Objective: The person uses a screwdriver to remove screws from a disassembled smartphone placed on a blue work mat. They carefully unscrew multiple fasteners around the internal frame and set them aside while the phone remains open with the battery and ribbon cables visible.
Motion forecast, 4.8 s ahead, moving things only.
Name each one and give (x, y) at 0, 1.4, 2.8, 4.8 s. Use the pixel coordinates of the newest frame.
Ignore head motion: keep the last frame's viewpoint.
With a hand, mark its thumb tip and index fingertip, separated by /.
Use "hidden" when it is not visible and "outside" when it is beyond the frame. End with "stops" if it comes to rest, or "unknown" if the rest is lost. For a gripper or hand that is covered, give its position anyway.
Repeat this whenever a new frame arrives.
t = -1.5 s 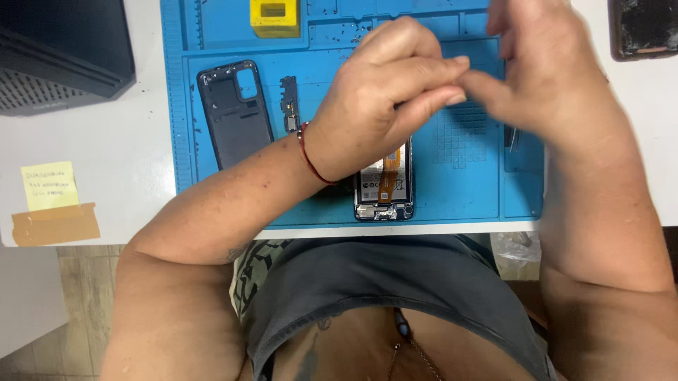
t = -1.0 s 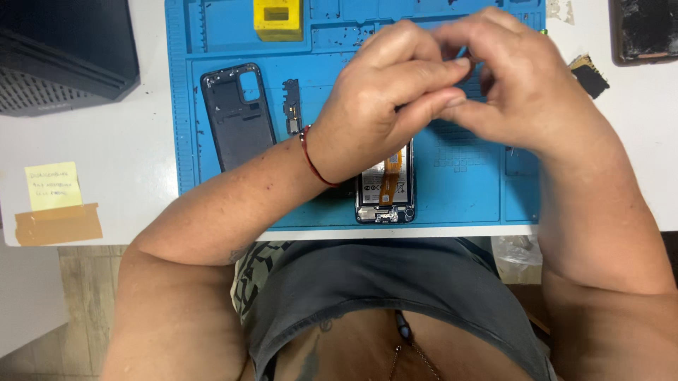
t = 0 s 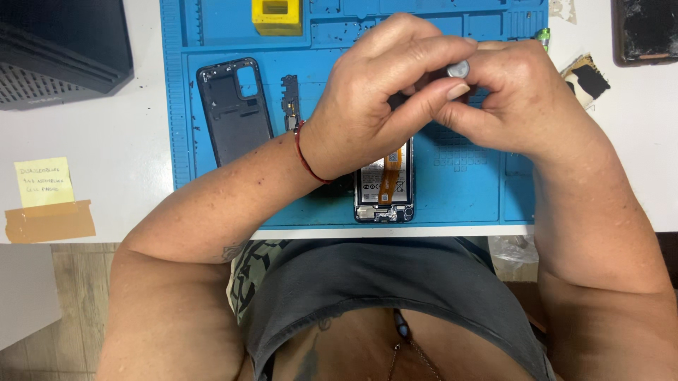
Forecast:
silver precision screwdriver: (452, 73) (453, 79) (468, 44) (365, 1)
left hand: (455, 83)/(470, 47) (458, 86)/(472, 60) (390, 76)/(411, 34) (407, 43)/(404, 21)
right hand: (431, 102)/(456, 97) (439, 104)/(449, 97) (437, 57)/(446, 31) (413, 100)/(421, 43)

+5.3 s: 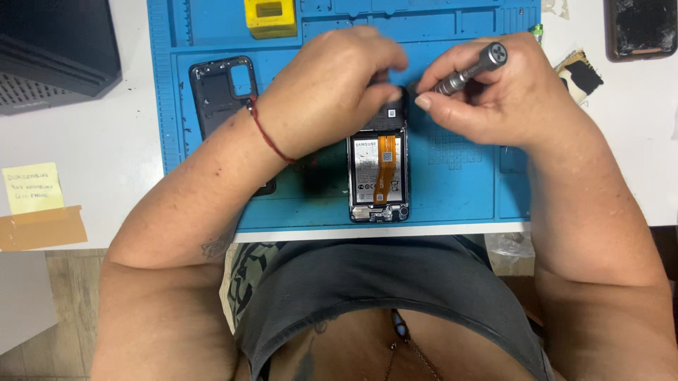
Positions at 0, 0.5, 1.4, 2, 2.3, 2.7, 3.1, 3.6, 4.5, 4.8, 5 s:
silver precision screwdriver: (462, 76) (447, 96) (442, 102) hidden hidden hidden hidden hidden hidden hidden hidden
left hand: (392, 93)/(397, 76) (371, 108)/(376, 102) (372, 108)/(376, 103) (456, 119)/(465, 103) (460, 117)/(465, 104) (464, 111)/(466, 93) (454, 100)/(459, 84) (459, 102)/(467, 96) (464, 111)/(470, 100) (469, 118)/(478, 106) (464, 108)/(475, 96)
right hand: (418, 102)/(422, 89) (414, 119)/(412, 108) (409, 122)/(408, 111) (418, 127)/(420, 117) (416, 120)/(436, 97) (410, 129)/(425, 63) (415, 136)/(446, 87) (433, 113)/(440, 121) (424, 118)/(432, 101) (440, 126)/(455, 132) (431, 114)/(455, 108)

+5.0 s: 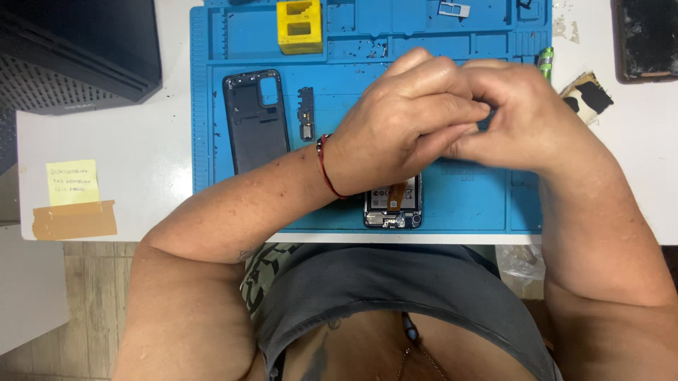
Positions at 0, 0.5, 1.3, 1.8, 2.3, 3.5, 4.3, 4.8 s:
silver precision screwdriver: hidden hidden (452, 111) (451, 111) (477, 84) (455, 84) (442, 110) (442, 110)
thin metal pry pick: hidden hidden hidden hidden (433, 107) (433, 107) (427, 108) (408, 135)
opened smartphone with exposed battery: (392, 186) (392, 186) (392, 186) (392, 186) (392, 186) (392, 186) (392, 186) (379, 156)
left hand: (475, 122)/(485, 112) (466, 111)/(481, 112) (422, 90)/(440, 88) (402, 139)/(410, 116) (394, 129)/(405, 115) (357, 141)/(366, 100) (361, 143)/(364, 111) (361, 142)/(376, 105)
right hand: (444, 129)/(466, 124) (434, 140)/(447, 119) (434, 130)/(429, 114) (435, 131)/(426, 114) (464, 115)/(469, 98) (435, 121)/(443, 90) (431, 114)/(435, 100) (411, 138)/(410, 136)

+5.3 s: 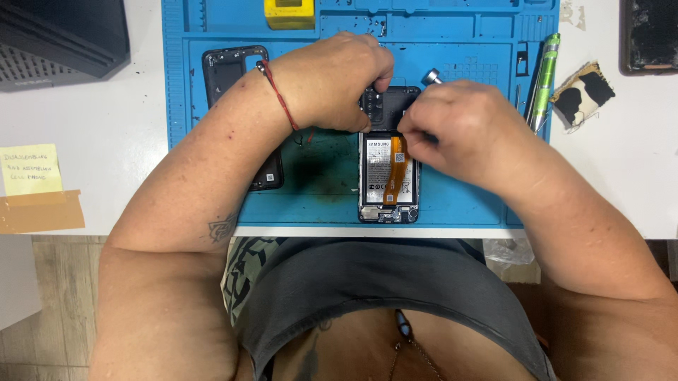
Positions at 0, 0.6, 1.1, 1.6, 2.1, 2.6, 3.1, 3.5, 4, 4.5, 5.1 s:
left hand: (361, 126)/(379, 90) (361, 123)/(383, 88) (363, 131)/(384, 92) (363, 130)/(384, 87) (372, 135)/(374, 94) (363, 126)/(370, 105) (364, 122)/(372, 108) (370, 111)/(382, 105) (377, 119)/(382, 107) (386, 114)/(393, 99) (359, 119)/(380, 97)
right hand: (413, 130)/(409, 133) (412, 139)/(409, 153) (391, 159)/(389, 148) (391, 148)/(413, 152) (403, 133)/(421, 147) (405, 132)/(425, 142) (395, 131)/(388, 129) (397, 136)/(389, 130) (397, 143)/(403, 145) (402, 148)/(410, 150) (413, 123)/(413, 122)

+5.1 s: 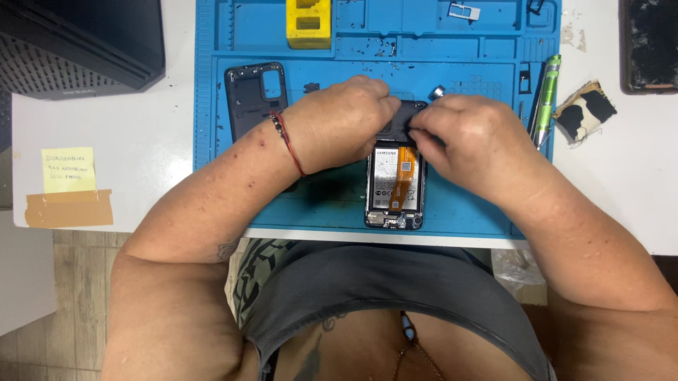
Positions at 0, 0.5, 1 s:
right hand: (417, 133)/(416, 132) (411, 140)/(405, 138) (393, 144)/(402, 148)

